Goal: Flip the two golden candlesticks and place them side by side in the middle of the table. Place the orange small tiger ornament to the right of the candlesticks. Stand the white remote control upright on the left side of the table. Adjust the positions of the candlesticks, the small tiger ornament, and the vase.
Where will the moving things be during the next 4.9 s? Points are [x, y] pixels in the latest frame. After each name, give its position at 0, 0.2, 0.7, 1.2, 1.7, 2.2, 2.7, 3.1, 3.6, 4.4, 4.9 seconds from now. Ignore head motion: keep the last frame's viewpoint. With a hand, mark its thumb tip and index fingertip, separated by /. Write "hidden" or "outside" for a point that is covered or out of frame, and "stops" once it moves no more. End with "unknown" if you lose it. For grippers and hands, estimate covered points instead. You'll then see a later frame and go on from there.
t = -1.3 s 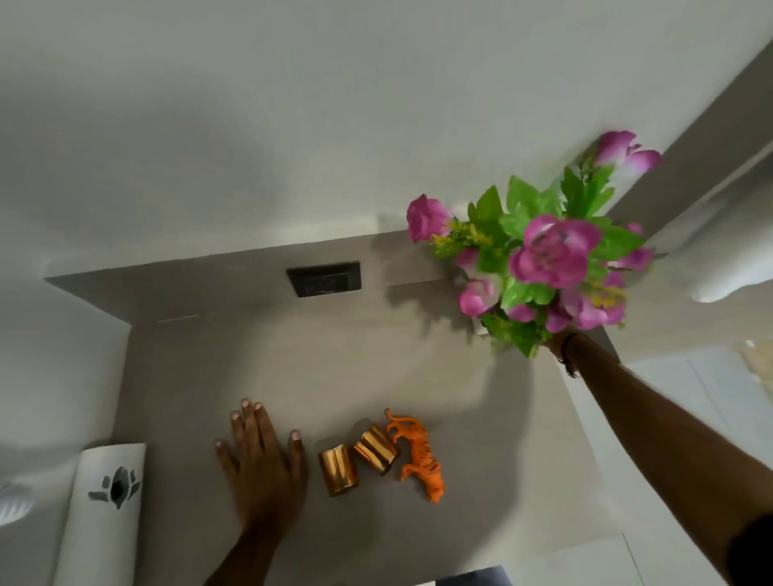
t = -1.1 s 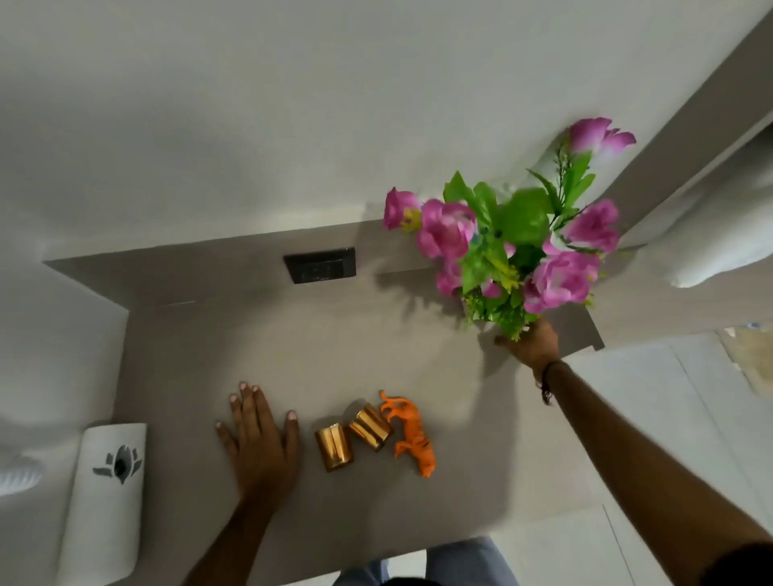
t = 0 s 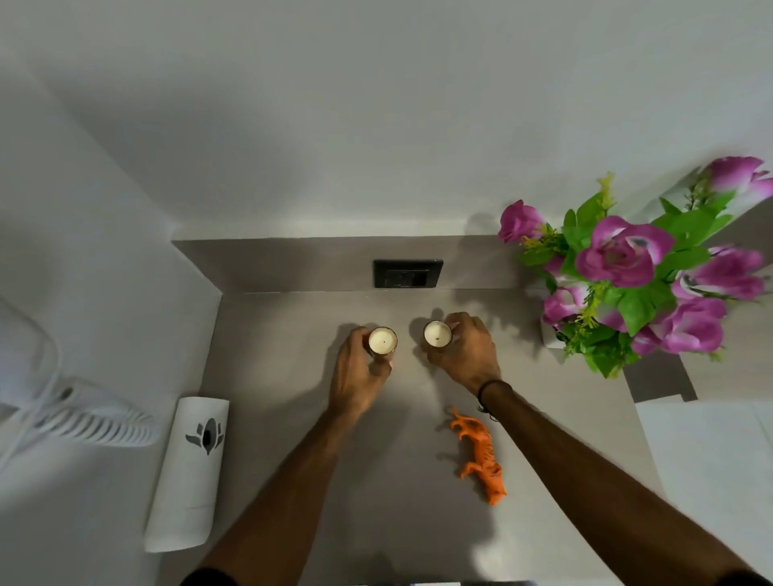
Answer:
golden candle holder: [382, 343] [382, 343] [382, 343] [382, 343] [382, 343] [382, 343] [382, 343] [382, 343] [382, 343] [377, 298] [379, 297]
golden candle holder: [437, 336] [436, 337] [436, 337] [436, 337] [436, 337] [436, 337] [436, 337] [436, 337] [436, 337] [433, 296] [436, 295]
orange tiger figurine: [481, 457] [481, 457] [495, 355] [491, 333] stops
white dispenser with lotus emblem: [188, 472] [188, 472] [188, 472] [188, 472] [217, 478] [243, 386] [240, 354] [204, 287] [208, 283] stops
left hand: [393, 366]/[371, 335] [386, 403]/[357, 368] [385, 405]/[357, 371] [331, 406]/[316, 379] [248, 460]/[196, 459] [281, 391]/[218, 385] [253, 388]/[228, 371] [222, 318]/[214, 315] [256, 355]/[257, 355] [390, 308]/[371, 292] [398, 341]/[358, 323]
right hand: [425, 355]/[448, 325] [456, 400]/[484, 387] [489, 348]/[501, 354] [462, 377]/[488, 364] [413, 426]/[450, 383] [410, 428]/[445, 392] [279, 380]/[269, 349] [241, 321]/[236, 291] [308, 367]/[301, 361] [418, 309]/[437, 299] [441, 326]/[456, 313]

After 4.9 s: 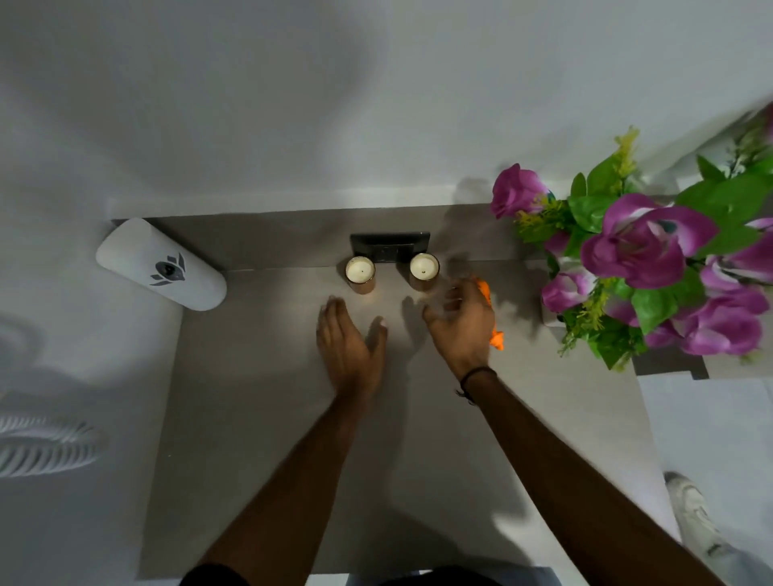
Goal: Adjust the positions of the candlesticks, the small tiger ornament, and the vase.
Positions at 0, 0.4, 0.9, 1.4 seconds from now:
vase of pink flowers: [634, 266] [634, 266] [634, 266] [618, 242]
orange tiger figurine: [490, 314] [481, 297] stops
left hand: [381, 323]/[338, 303] [398, 372]/[358, 339] stops
right hand: [427, 307]/[445, 293] [478, 298]/[490, 301] [486, 305]/[503, 309] [558, 326]/[588, 327]

